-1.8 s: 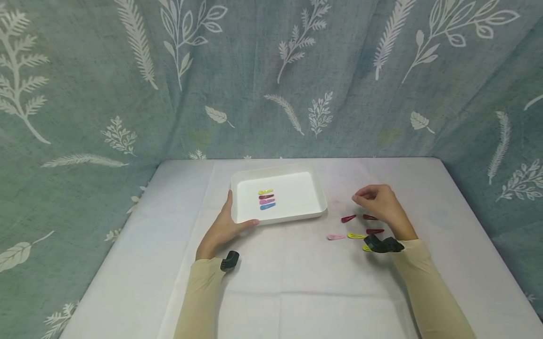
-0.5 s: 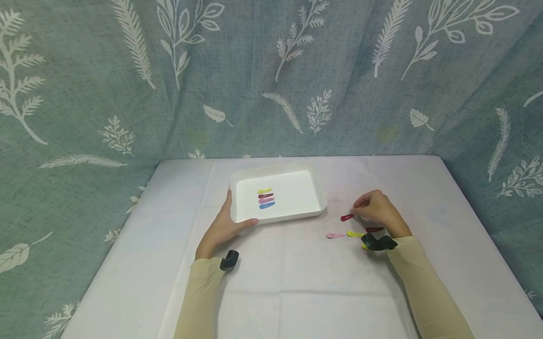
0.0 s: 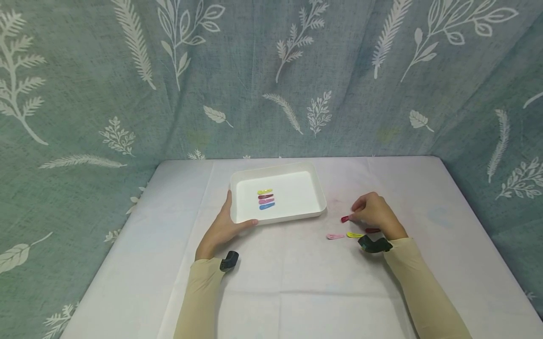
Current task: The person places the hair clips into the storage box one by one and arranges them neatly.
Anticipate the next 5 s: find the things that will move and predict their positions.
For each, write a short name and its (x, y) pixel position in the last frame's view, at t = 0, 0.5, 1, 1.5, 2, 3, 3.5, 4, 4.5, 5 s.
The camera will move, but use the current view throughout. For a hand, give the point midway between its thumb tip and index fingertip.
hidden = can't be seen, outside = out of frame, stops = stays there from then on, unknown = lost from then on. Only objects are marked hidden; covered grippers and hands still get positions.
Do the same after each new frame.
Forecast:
red hair clip: (346, 218) (345, 216) (344, 212) (343, 207) (341, 204) (335, 195) (325, 188) (317, 182) (308, 176) (298, 173)
right hand: (340, 215) (340, 216) (341, 215) (339, 209) (336, 206) (330, 197) (320, 189) (313, 183) (304, 177) (295, 172)

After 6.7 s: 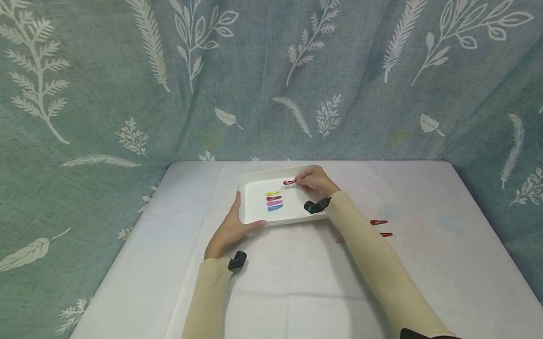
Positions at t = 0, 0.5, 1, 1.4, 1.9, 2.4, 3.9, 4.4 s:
right hand: (286, 181) (285, 183) (285, 184) (284, 184) (284, 185) (284, 184) (307, 170) (328, 171)

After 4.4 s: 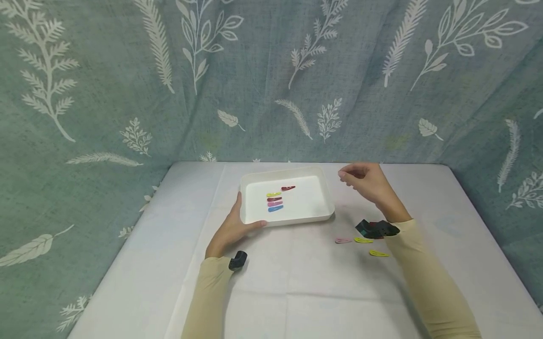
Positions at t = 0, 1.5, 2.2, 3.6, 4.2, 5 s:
right hand: (329, 173) (371, 202) (371, 213) (372, 226) (374, 225) (371, 216)

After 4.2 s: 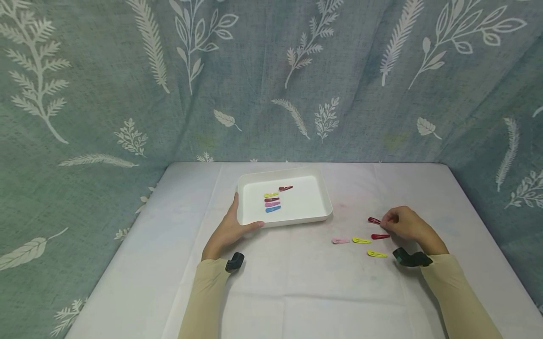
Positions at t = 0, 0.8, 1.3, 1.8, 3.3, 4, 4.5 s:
red hair clip: (375, 221) (374, 218) (371, 214) (369, 213) (335, 192) (319, 186) (313, 183)
right hand: (372, 226) (369, 217) (367, 213) (363, 211) (332, 191) (317, 185) (310, 182)

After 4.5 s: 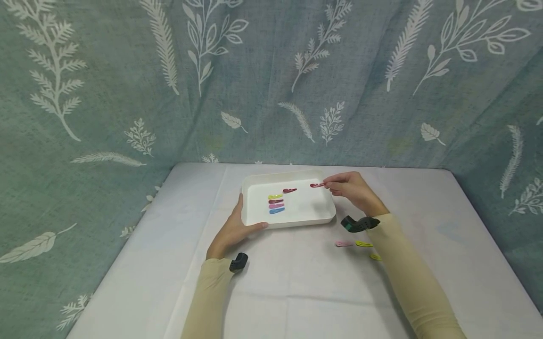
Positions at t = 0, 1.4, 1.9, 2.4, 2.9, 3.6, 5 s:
red hair clip: (317, 186) (296, 185) (294, 188) (293, 191) (292, 193) stops
right hand: (315, 184) (293, 184) (290, 186) (288, 189) stops

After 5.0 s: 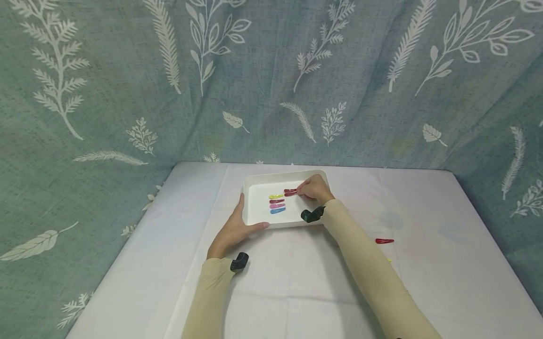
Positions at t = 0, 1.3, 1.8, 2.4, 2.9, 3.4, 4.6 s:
right hand: (288, 192) (289, 184) (306, 176) (349, 183) (375, 202) (378, 216) (376, 238)

